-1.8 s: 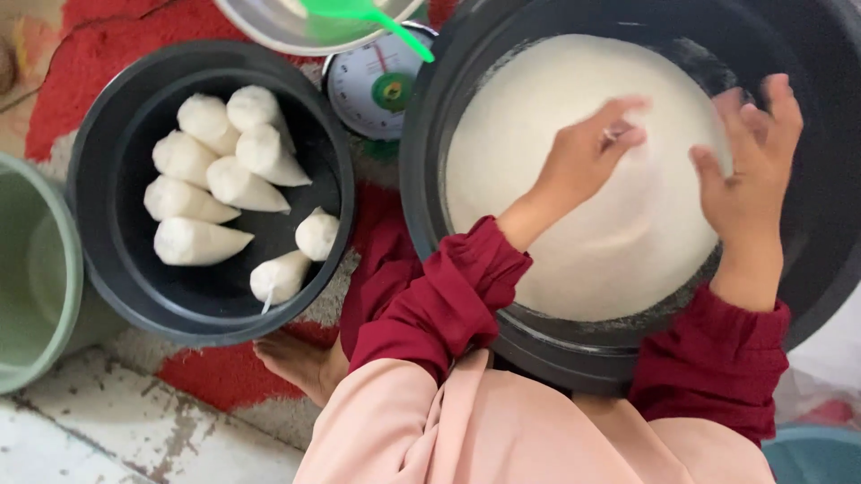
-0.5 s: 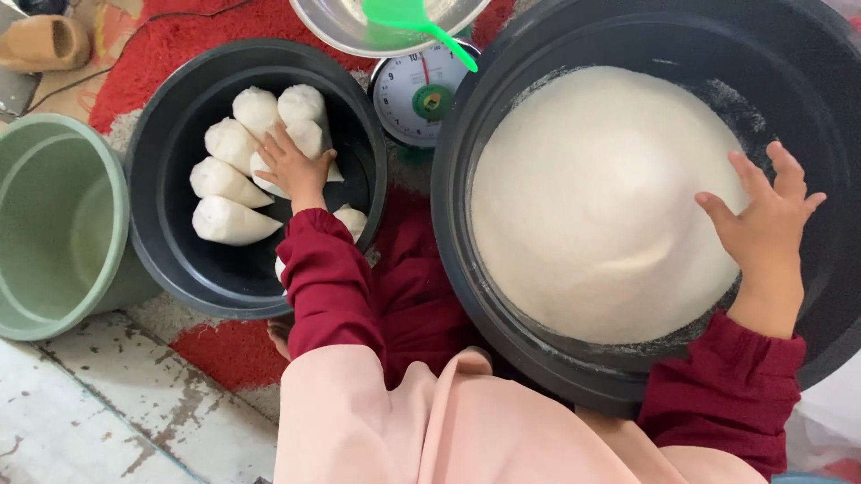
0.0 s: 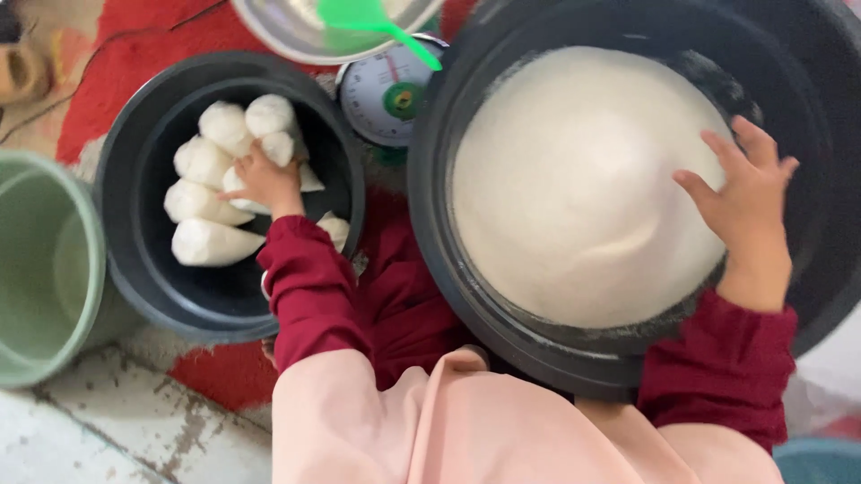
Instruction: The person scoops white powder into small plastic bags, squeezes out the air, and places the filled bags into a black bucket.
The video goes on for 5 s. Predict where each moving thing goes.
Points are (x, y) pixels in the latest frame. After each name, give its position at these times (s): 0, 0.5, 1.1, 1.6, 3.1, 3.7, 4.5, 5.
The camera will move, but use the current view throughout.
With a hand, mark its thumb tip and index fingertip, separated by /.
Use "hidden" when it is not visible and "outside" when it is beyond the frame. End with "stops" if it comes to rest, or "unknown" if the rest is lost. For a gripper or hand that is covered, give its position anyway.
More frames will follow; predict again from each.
small clear plastic bag of white powder: (245, 190) (311, 143) (627, 185) (656, 169) (664, 196) (669, 194) (677, 195) (666, 200)
left hand: (299, 159)/(262, 140) (328, 147)/(272, 123) (637, 209)/(642, 158) (659, 194)/(662, 143) (667, 182)/(669, 181) (671, 188)/(680, 185) (678, 189)/(684, 188) (667, 186)/(669, 185)
right hand: (681, 181)/(706, 139) (694, 184)/(715, 152) (705, 177)/(727, 150) (717, 178)/(727, 152) (680, 192)/(689, 184) (681, 189)/(686, 187) (691, 185)/(695, 190) (689, 188)/(689, 193)

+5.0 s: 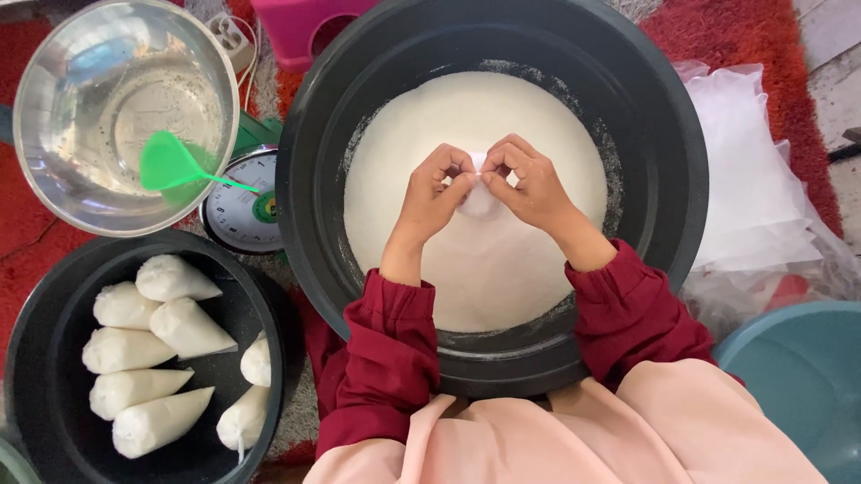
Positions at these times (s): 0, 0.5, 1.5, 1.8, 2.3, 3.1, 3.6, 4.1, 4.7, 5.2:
left hand: (472, 176)/(472, 176) (475, 179)/(473, 173) (477, 169)/(476, 171) (468, 167)/(472, 165) (459, 166)/(468, 165) (469, 169)/(472, 160) (467, 170)/(467, 171) (454, 170)/(468, 154) (462, 161)/(466, 163) (465, 165)/(472, 161)
right hand: (484, 172)/(487, 176) (484, 172)/(484, 170) (486, 167)/(487, 168) (481, 170)/(484, 169) (478, 175)/(482, 164) (482, 169)/(484, 169) (491, 160)/(493, 161) (493, 161)/(508, 159) (486, 181)/(493, 182) (481, 179)/(488, 180)

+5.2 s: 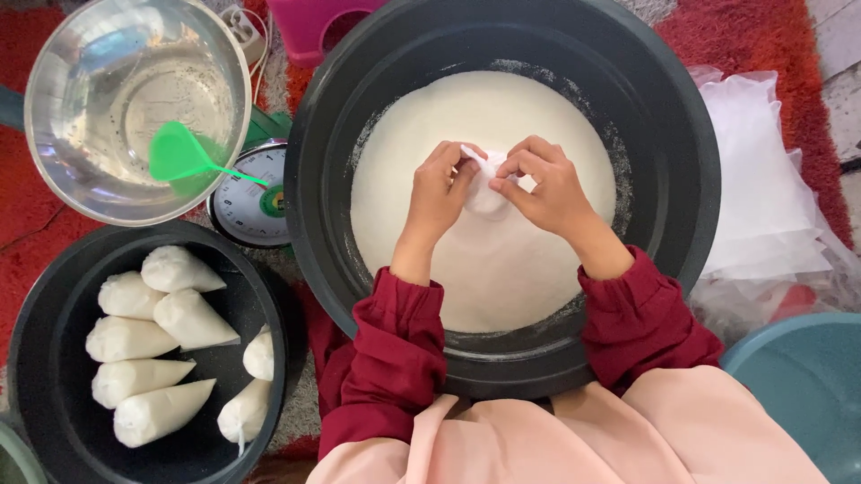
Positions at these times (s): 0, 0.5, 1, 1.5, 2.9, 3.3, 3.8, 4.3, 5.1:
left hand: (477, 163)/(485, 160) (475, 173)/(489, 153) (474, 154)/(485, 145) (495, 184)/(486, 138) (482, 161)/(480, 157) (471, 162)/(482, 159) (459, 159)/(476, 165) (454, 163)/(466, 183) (449, 165)/(459, 182)
right hand: (493, 177)/(500, 179) (485, 190)/(495, 170) (510, 169)/(509, 164) (499, 178)/(505, 171) (541, 157)/(538, 158) (515, 174)/(528, 171) (505, 197)/(507, 183) (521, 170)/(510, 139) (563, 162)/(532, 157)

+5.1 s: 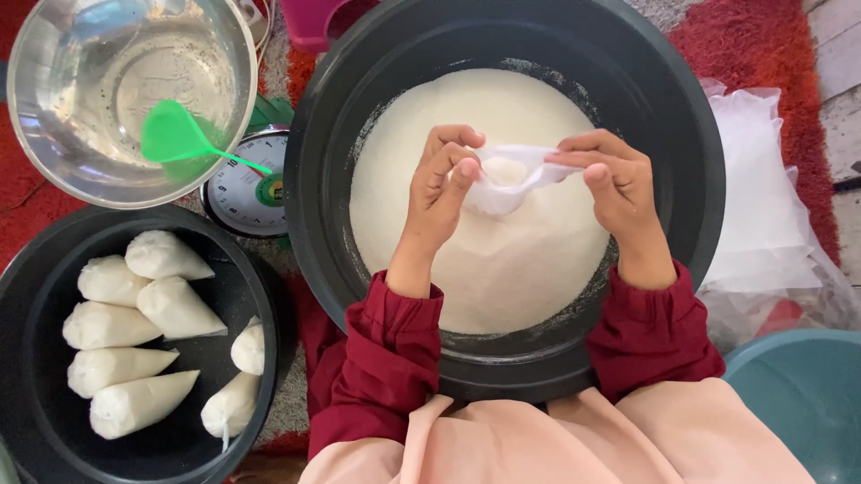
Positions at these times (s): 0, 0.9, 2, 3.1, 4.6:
small clear plastic bag of white powder: (506, 177) (521, 164) (508, 175) (482, 157) (542, 136)
left hand: (472, 165)/(479, 182) (518, 186)/(516, 183) (483, 161)/(473, 150) (381, 150)/(414, 143) (440, 164)/(472, 143)
right hand: (588, 169)/(553, 162) (551, 178)/(555, 160) (573, 160)/(567, 161) (521, 200)/(526, 133) (614, 138)/(586, 112)

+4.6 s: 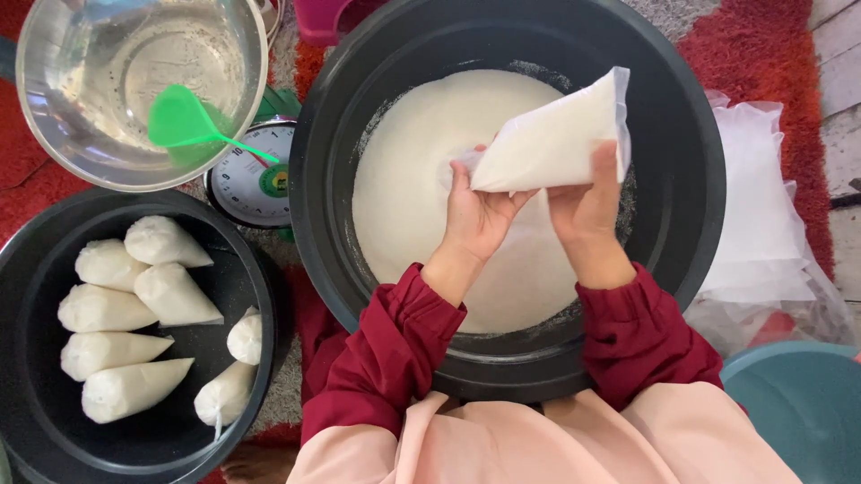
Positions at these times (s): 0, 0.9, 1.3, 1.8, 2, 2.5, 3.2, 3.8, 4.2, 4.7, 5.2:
small clear plastic bag of white powder: (552, 140) (573, 157) (569, 162) (569, 161) (568, 161) (567, 161) (557, 146) (561, 139) (556, 136) (560, 111) (562, 104)
left hand: (449, 163)/(482, 144) (496, 158)/(538, 156) (494, 154)/(538, 153) (501, 157)/(538, 155) (500, 157)/(535, 153) (499, 152)/(536, 148) (493, 147)/(537, 144) (491, 146)/(534, 143) (491, 146)/(533, 143) (486, 145)/(546, 192) (470, 146)/(460, 185)
right hand: (622, 143)/(595, 119) (637, 144)/(639, 121) (635, 150)/(637, 133) (629, 146)/(635, 124) (624, 143)/(631, 129) (636, 135)/(635, 128) (627, 101)/(634, 106) (596, 89)/(617, 92) (591, 82)/(615, 83) (606, 46)/(626, 48) (611, 6)/(647, 44)

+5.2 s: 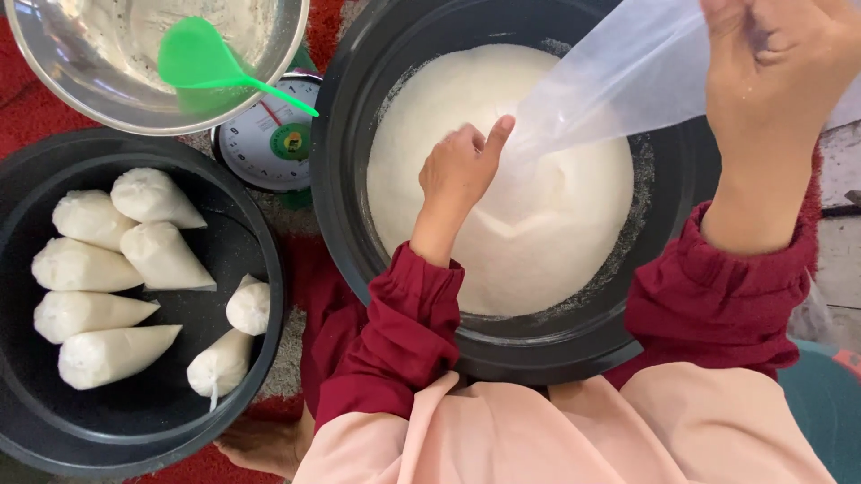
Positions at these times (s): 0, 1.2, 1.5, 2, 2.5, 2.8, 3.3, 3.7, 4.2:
small clear plastic bag of white powder: (616, 81) (613, 109) (591, 91) (598, 101) (600, 103) (605, 96) (597, 104) (654, 112) (634, 102)
left hand: (505, 120)/(483, 163) (471, 101)/(487, 101) (498, 118)/(495, 92) (512, 125)/(491, 74) (506, 115)/(509, 93) (490, 100)/(499, 72) (489, 108)/(495, 82) (517, 129)/(511, 116) (507, 115)/(546, 110)
right hand: outside/(726, 20) (751, 68)/(787, 31) (687, 115)/(700, 79) (695, 83)/(695, 98) (687, 86)/(688, 102) (695, 91)/(693, 105) (681, 89)/(685, 103) (802, 85)/(794, 106) (713, 10)/(720, 10)

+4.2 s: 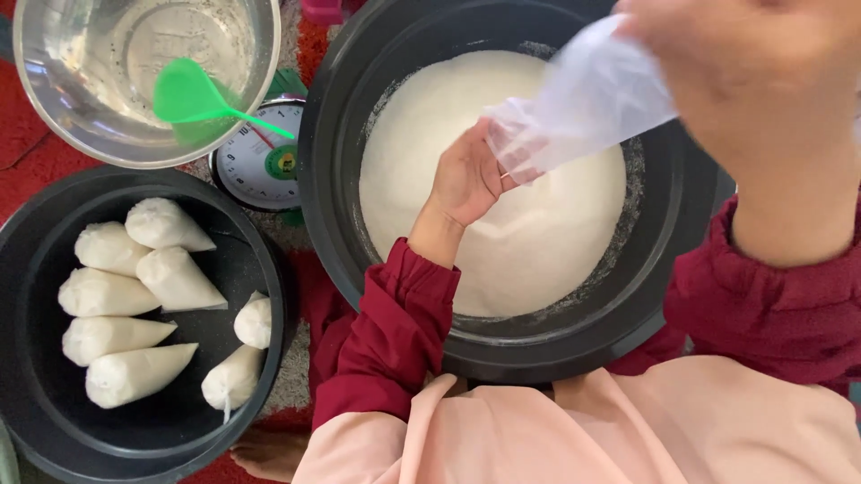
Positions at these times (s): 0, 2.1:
small clear plastic bag of white powder: (589, 101) (603, 114)
left hand: (480, 124)/(519, 116) (475, 121)/(481, 123)
right hand: (633, 9)/(634, 9) (723, 34)/(734, 19)

